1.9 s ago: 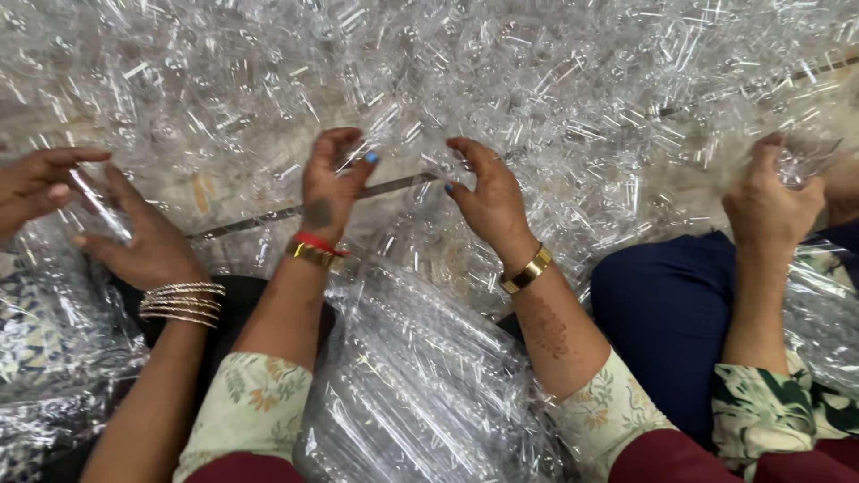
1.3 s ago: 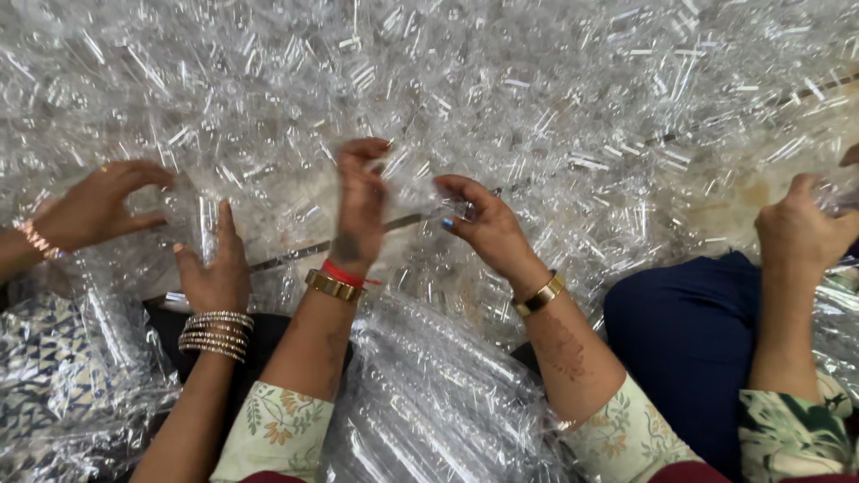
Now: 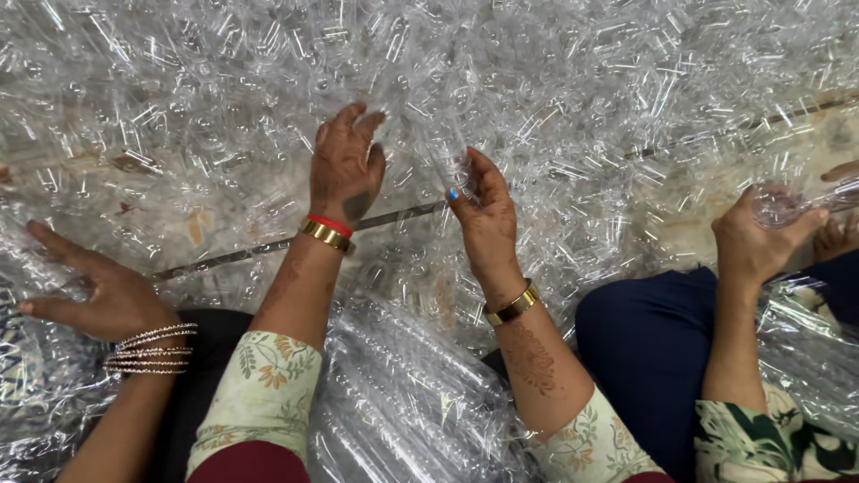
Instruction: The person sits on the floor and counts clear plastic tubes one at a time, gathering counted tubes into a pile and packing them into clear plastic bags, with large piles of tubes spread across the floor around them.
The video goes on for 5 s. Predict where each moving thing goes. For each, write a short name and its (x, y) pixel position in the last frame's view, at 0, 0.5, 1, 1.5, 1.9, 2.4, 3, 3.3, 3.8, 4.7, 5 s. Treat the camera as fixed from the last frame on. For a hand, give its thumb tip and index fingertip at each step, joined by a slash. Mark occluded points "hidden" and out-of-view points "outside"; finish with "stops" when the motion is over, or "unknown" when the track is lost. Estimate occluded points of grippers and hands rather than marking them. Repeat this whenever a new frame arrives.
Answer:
stack of clear plastic tubes: (440, 153) (429, 166) (386, 179) (420, 153) (392, 185) (422, 150) (400, 165) (396, 176) (374, 183) outside outside
left hand: (377, 146)/(376, 110) (298, 152)/(305, 137) (333, 176)/(304, 122) (361, 210)/(362, 176) (331, 153)/(319, 154) (354, 155)/(332, 127) (327, 158)/(315, 121) (246, 124)/(244, 131) (272, 139)/(286, 130) outside outside
right hand: (450, 192)/(469, 150) (448, 208)/(451, 163) (434, 217)/(427, 172) (456, 203)/(456, 160) (436, 221)/(433, 185) (435, 231)/(434, 186) (434, 226)/(440, 187) (434, 231)/(439, 191) (430, 235)/(423, 188) outside/(529, 419) outside

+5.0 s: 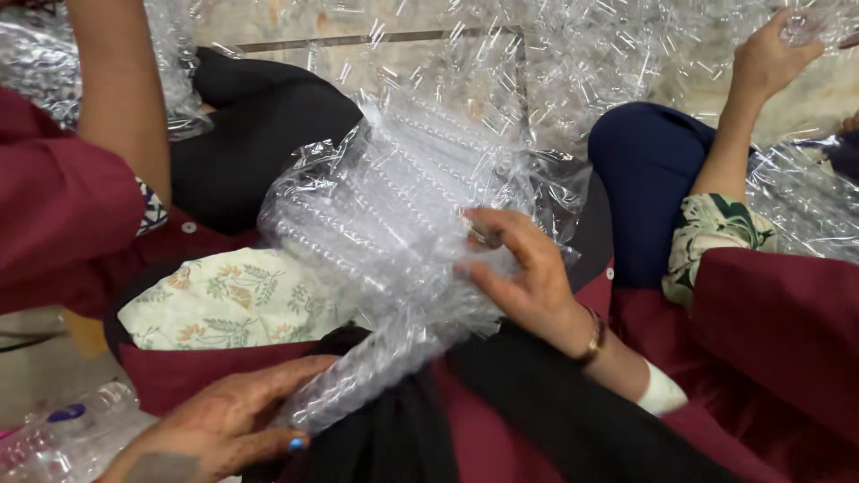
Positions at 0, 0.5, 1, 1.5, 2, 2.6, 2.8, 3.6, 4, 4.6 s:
stack of clear plastic tubes: (369, 369) (378, 271) hidden hidden hidden hidden hidden hidden hidden hidden
stack of clear plastic tubes: hidden hidden hidden hidden hidden (519, 50) (525, 54) (503, 110) (474, 49) (520, 38)
clear plastic bag filled with tube stacks: (396, 241) (411, 234) (413, 247) (413, 270) (414, 257) stops
left hand: (303, 443)/(334, 366) (373, 345)/(352, 252) (427, 301)/(407, 235) (365, 153)/(358, 120) (367, 64)/(364, 46) (390, 17)/outside (456, 51)/(449, 47) (451, 22)/(437, 15) (442, 23)/(444, 7) (459, 110)/(454, 99)
right hand: (461, 270)/(472, 220) (428, 363)/(413, 352) (452, 413)/(422, 410) (484, 424)/(466, 424) (554, 80)/(544, 50) (500, 65)/(517, 42) (510, 68)/(527, 46) (501, 100)/(507, 95) (475, 81)/(495, 35) (510, 59)/(538, 14)

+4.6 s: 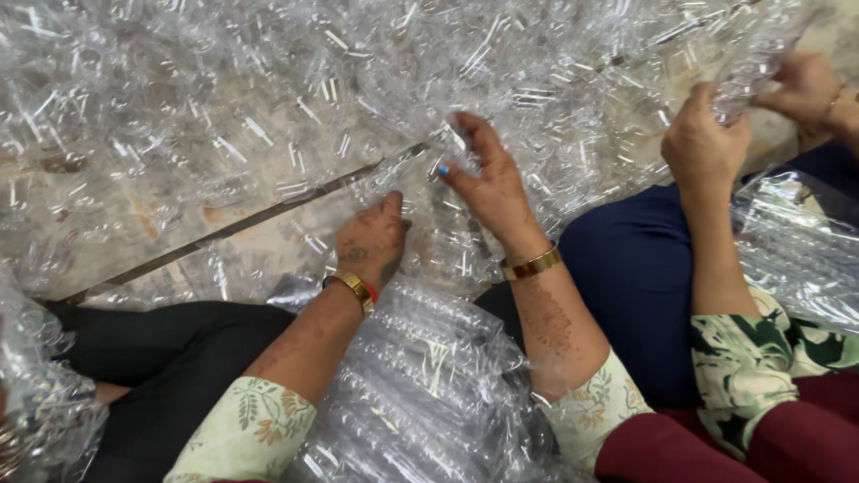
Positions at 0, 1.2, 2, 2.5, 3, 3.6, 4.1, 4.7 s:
stack of clear plastic tubes: (446, 145) (411, 161) (356, 185) (351, 177) (361, 165) (376, 140) (354, 164) (286, 195)
left hand: (403, 222)/(394, 209) (342, 202)/(339, 172) (289, 173)/(285, 160) (291, 195)/(260, 143) (361, 224)/(356, 194) (351, 236)/(366, 219) (270, 151)/(243, 117) (418, 147)/(415, 109)
right hand: (442, 170)/(456, 115) (432, 199)/(429, 147) (408, 221)/(391, 173) (401, 215)/(384, 164) (393, 202)/(390, 146) (418, 198)/(409, 144) (403, 211)/(389, 161) (418, 216)/(405, 164)

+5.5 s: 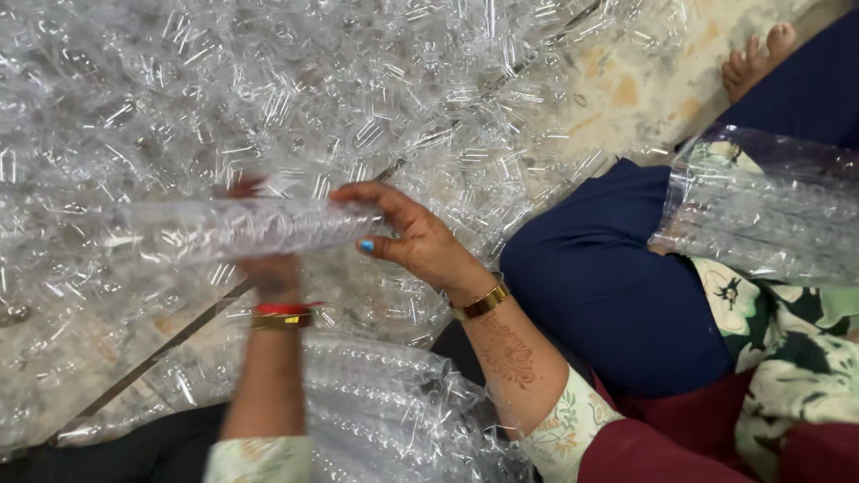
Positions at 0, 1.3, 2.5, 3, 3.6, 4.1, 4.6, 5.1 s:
stack of clear plastic tubes: (235, 228) (317, 94) (171, 389) outside outside outside hidden hidden
clear plastic bag filled with tube stacks: (376, 429) (376, 429) (376, 429) (376, 429) (376, 429) outside outside outside
left hand: (267, 199)/(250, 171) (315, 251)/(311, 223) (332, 463)/(176, 479) outside/(357, 470) outside outside outside outside
right hand: (360, 246)/(344, 197) (383, 204)/(380, 148) (387, 474)/(289, 428) outside outside outside outside outside

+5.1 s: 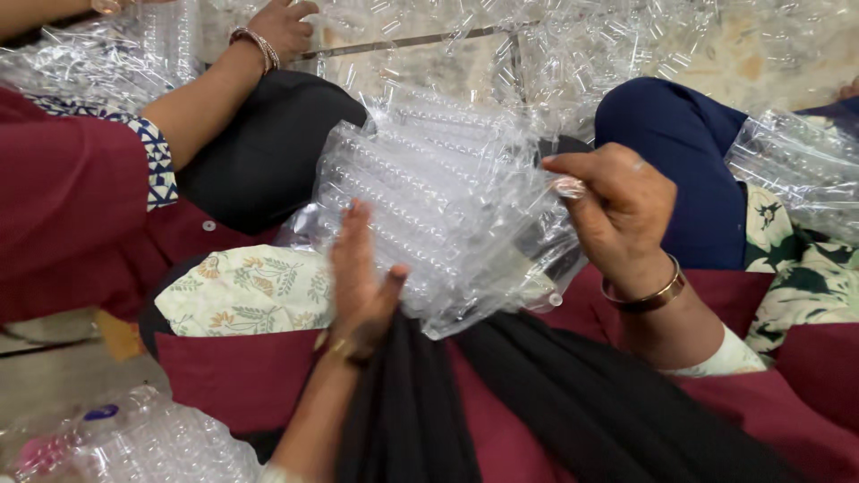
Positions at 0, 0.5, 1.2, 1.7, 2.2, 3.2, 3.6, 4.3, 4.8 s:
empty clear plastic bag: hidden hidden hidden hidden hidden hidden (163, 163) (382, 85) (380, 76)
left hand: (395, 266)/(363, 216) (406, 215)/(364, 185) (312, 227)/(311, 215) (322, 80)/(323, 75) unknown
right hand: (555, 180)/(548, 165) (548, 214)/(534, 208) (474, 128)/(463, 122) (430, 188)/(426, 154) (422, 185)/(416, 151) (436, 175)/(429, 144) (436, 146)/(424, 117) (445, 84)/(425, 80) (439, 56)/(429, 18)

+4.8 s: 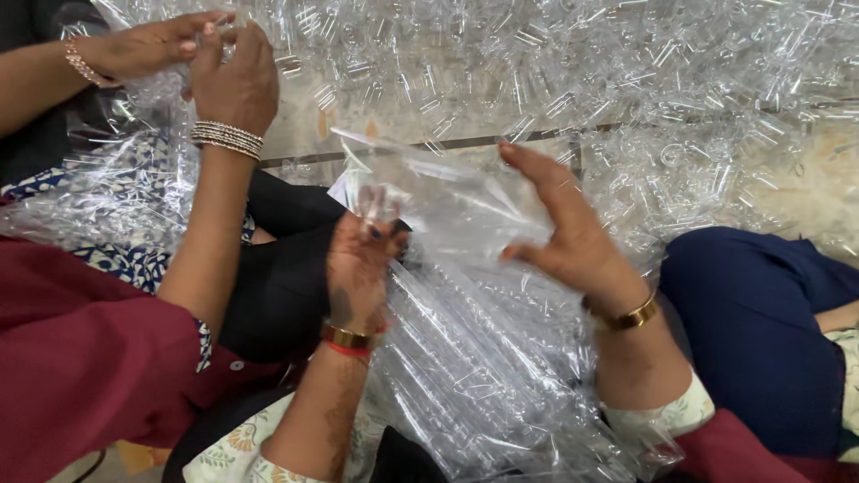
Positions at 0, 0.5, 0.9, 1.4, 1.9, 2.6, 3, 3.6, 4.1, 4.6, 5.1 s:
empty clear plastic bag: (436, 201) (462, 225) (454, 263) (447, 204) (450, 223) (423, 193) (417, 172) (456, 153) (458, 166) (593, 261) (647, 250)
left hand: (359, 223)/(371, 197) (411, 245)/(372, 199) (422, 261)/(408, 220) (358, 194)/(359, 185) (302, 70)/(300, 53) (403, 139)/(404, 138) (365, 225)/(354, 181) (443, 194)/(441, 171) (378, 150)/(372, 142) (624, 378)/(630, 338) (645, 480)/(661, 444)
right hand: (512, 211)/(503, 168) (522, 196)/(506, 195) (513, 225)/(495, 229) (568, 165)/(556, 154) (580, 161)/(554, 160) (459, 287)/(453, 245) (499, 230)/(500, 211) (502, 231)/(495, 220) (556, 227)/(540, 219) outside outside/(858, 178)

